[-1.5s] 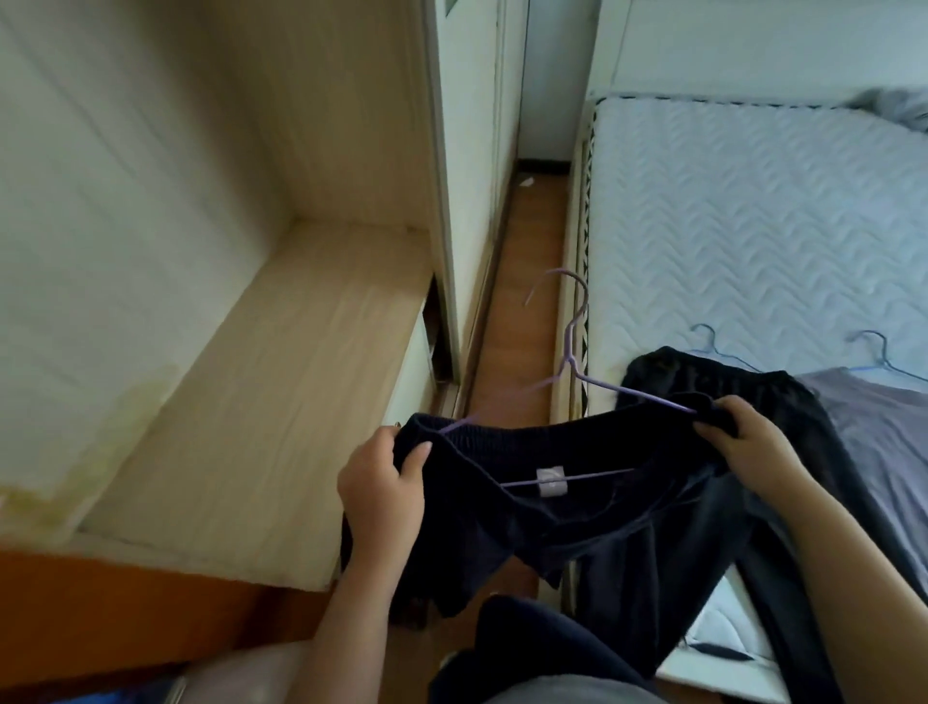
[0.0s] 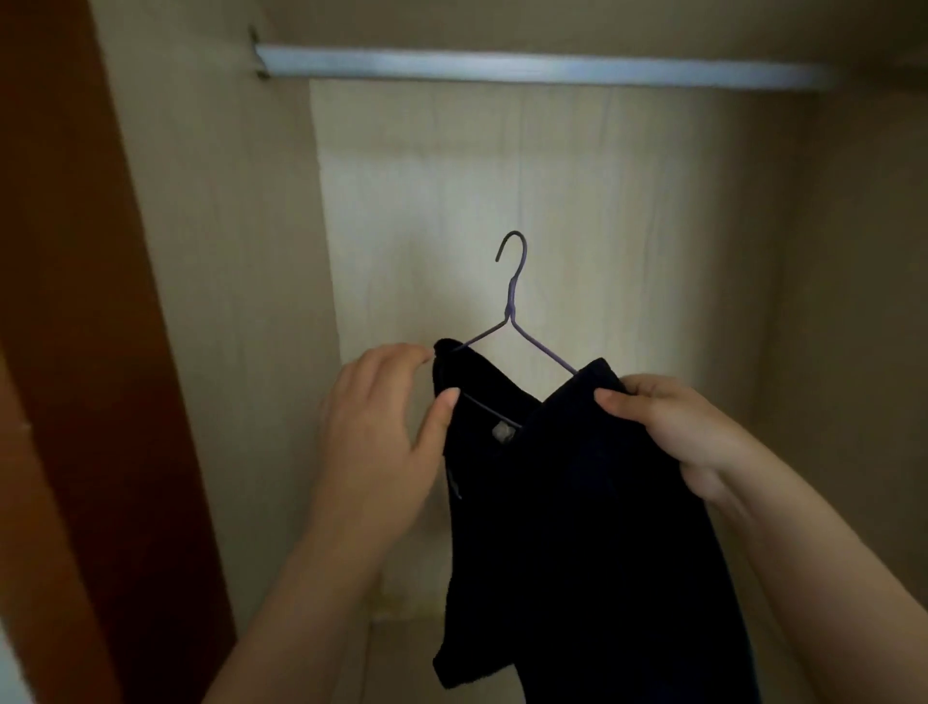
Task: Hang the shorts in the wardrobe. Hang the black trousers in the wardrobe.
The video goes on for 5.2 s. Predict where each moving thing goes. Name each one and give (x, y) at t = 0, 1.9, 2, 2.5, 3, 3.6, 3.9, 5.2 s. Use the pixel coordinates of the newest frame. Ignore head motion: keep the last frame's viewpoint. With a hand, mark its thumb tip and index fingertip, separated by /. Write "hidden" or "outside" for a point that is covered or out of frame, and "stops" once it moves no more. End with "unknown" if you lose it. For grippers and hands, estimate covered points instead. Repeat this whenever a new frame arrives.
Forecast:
navy printed shorts on purple hanger: (580, 537) (291, 389) (273, 414) (217, 495) outside stops
left hand: (450, 385)/(433, 350) (49, 310)/outside (59, 359)/outside outside outside unknown
right hand: (590, 393)/(582, 409) (363, 272)/(371, 257) (361, 309)/(374, 288) outside outside outside unknown

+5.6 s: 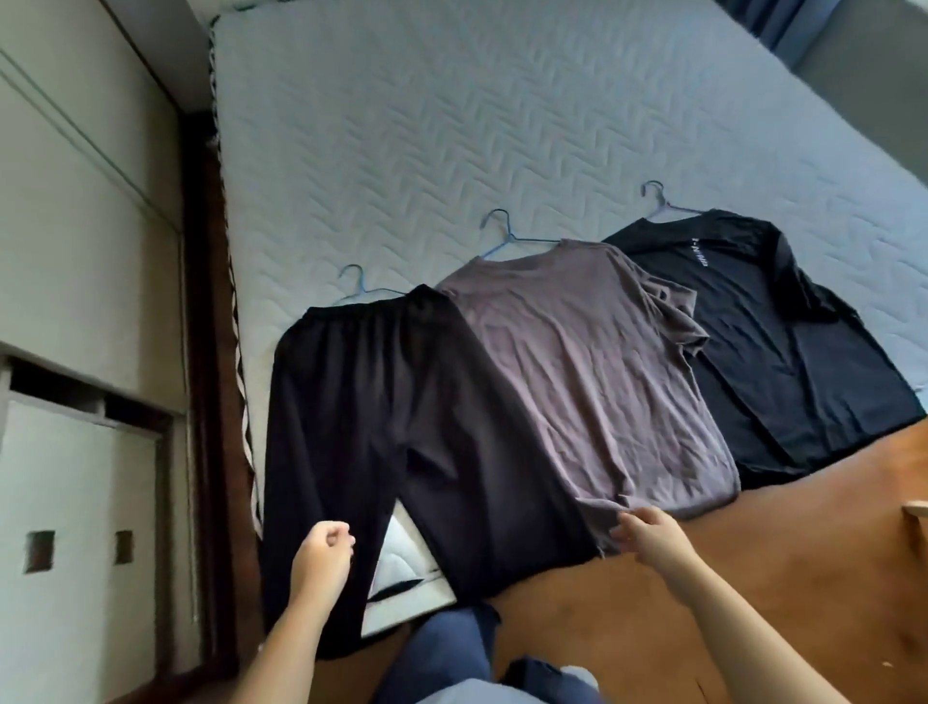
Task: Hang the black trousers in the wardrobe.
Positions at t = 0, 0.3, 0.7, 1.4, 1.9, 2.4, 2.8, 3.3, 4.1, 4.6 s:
black trousers on blue hanger: (399, 443) (399, 443) (399, 443) (401, 407) (404, 457) (427, 527) (352, 674) outside outside outside
left hand: (342, 536)/(353, 530) (303, 441)/(311, 440) (291, 358)/(284, 358) (276, 334)/(276, 336) (227, 418)/(235, 419) (186, 646)/(190, 638) outside unknown
right hand: (623, 518)/(615, 522) (519, 417)/(511, 416) (458, 312)/(464, 310) (448, 295)/(451, 294) (469, 344)/(470, 347) (466, 418)/(488, 430) (347, 597)/(378, 609) outside outside outside

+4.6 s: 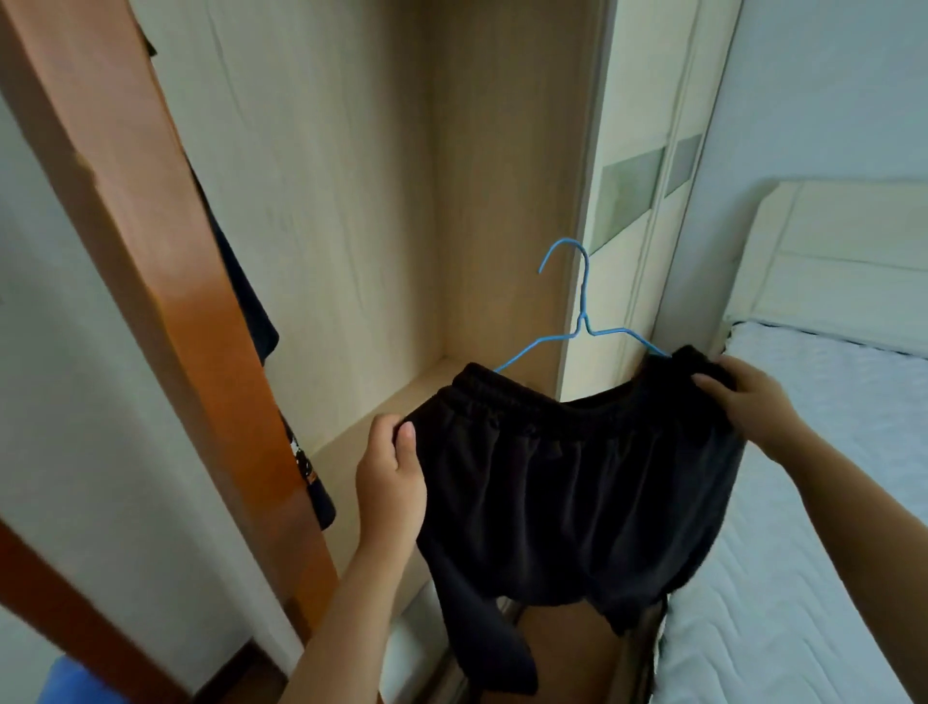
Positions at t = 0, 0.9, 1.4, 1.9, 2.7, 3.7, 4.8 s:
navy printed shorts on purple hanger: (239, 298) (239, 298) (239, 298) (279, 198) (222, 201) (209, 261) (240, 376)
black trousers on blue hanger: (558, 501) (494, 348) (446, 244) (361, 193) (291, 192) (322, 223) (371, 378)
left hand: (404, 419)/(415, 424) (337, 269)/(344, 270) (271, 195)/(242, 190) (213, 30)/outside (190, 44)/(152, 7) (259, 243)/(228, 227) unknown
right hand: (693, 376)/(688, 374) (560, 262)/(572, 271) (461, 143)/(458, 159) (359, 22)/(364, 50) outside (337, 252)/(329, 228) (442, 580)/(455, 565)

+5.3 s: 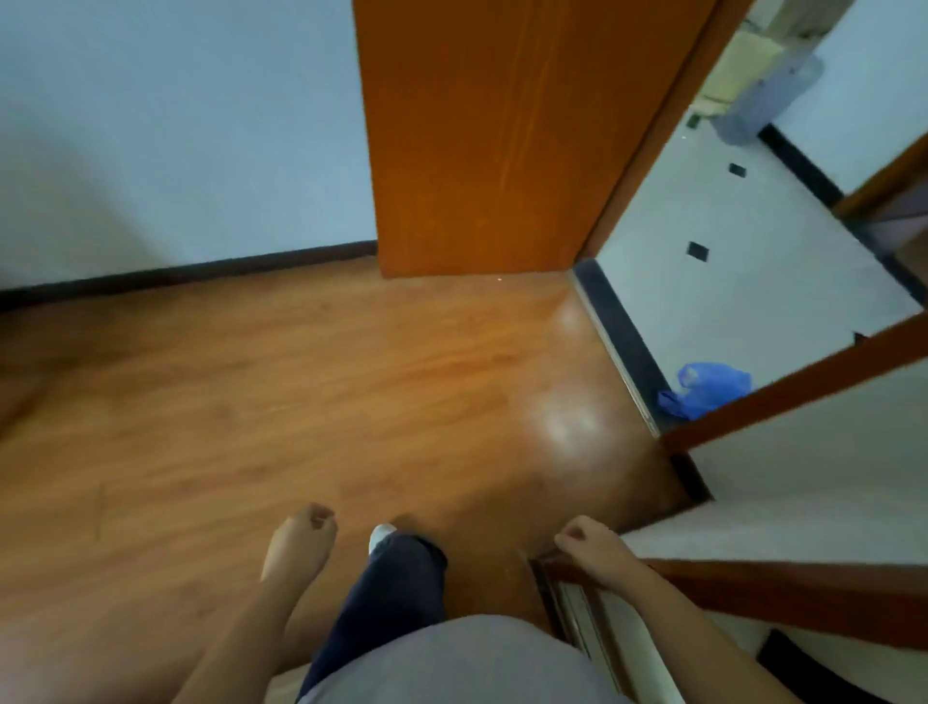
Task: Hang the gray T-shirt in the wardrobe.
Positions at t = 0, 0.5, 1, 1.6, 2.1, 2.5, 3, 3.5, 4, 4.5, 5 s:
right hand: (554, 533)/(559, 541) (353, 400)/(354, 404) (204, 337)/(219, 341) outside outside outside outside outside outside outside outside

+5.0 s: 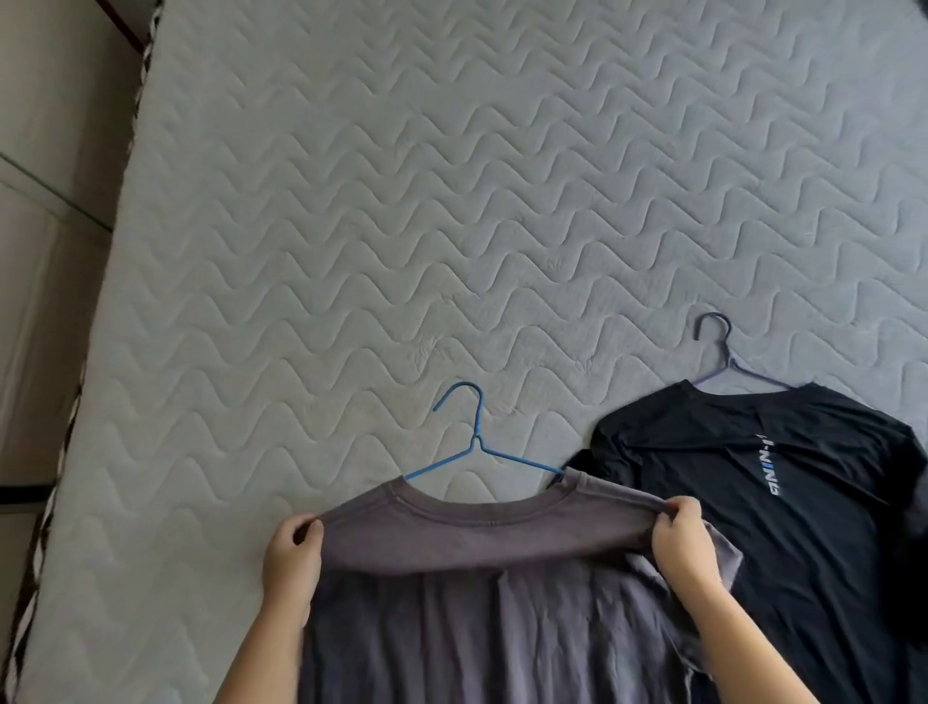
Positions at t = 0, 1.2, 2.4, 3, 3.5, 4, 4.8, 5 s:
gray T-shirt on blue hanger: (493, 595) outside hidden hidden outside outside hidden hidden
left hand: (317, 522)/(318, 517) outside unknown
right hand: (669, 514)/(667, 506) outside unknown

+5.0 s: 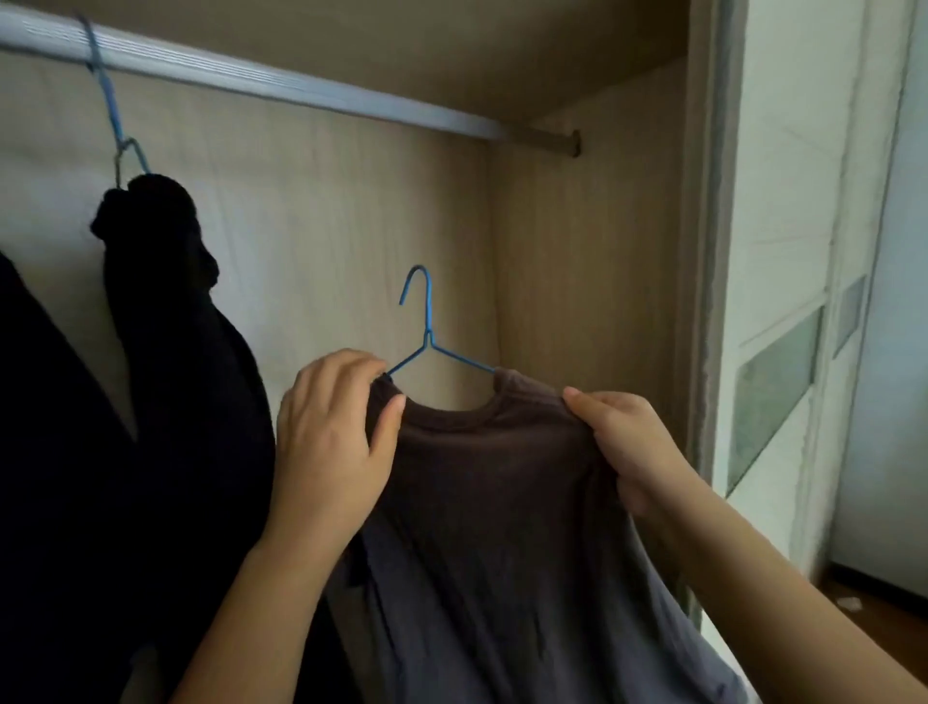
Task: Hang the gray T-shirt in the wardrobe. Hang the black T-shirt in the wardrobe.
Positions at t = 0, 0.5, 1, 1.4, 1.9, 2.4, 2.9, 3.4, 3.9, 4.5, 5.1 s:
black trousers on blue hanger: (196, 421) (196, 421) (177, 413) (187, 460) (193, 474) (188, 476) (186, 478) (183, 483) outside stops
gray T-shirt on blue hanger: (508, 552) (385, 395) (349, 413) (370, 431) (400, 445) (419, 432) (398, 434) (383, 441) (410, 416) (485, 577) (485, 577)
left hand: (395, 393)/(380, 367) (254, 336)/(225, 268) (192, 347)/(166, 266) (212, 376)/(167, 272) (222, 385)/(179, 282) (218, 385)/(174, 281) (229, 396)/(186, 291) (247, 426)/(186, 325) (399, 622)/(395, 568) outside outside
right hand: (559, 385)/(544, 416) (435, 234)/(422, 287) (381, 231)/(381, 277) (403, 261)/(405, 276) (386, 235)/(392, 288) (426, 216)/(432, 251) (413, 226)/(411, 268) (400, 277)/(415, 311) (514, 570)/(540, 564) outside unknown

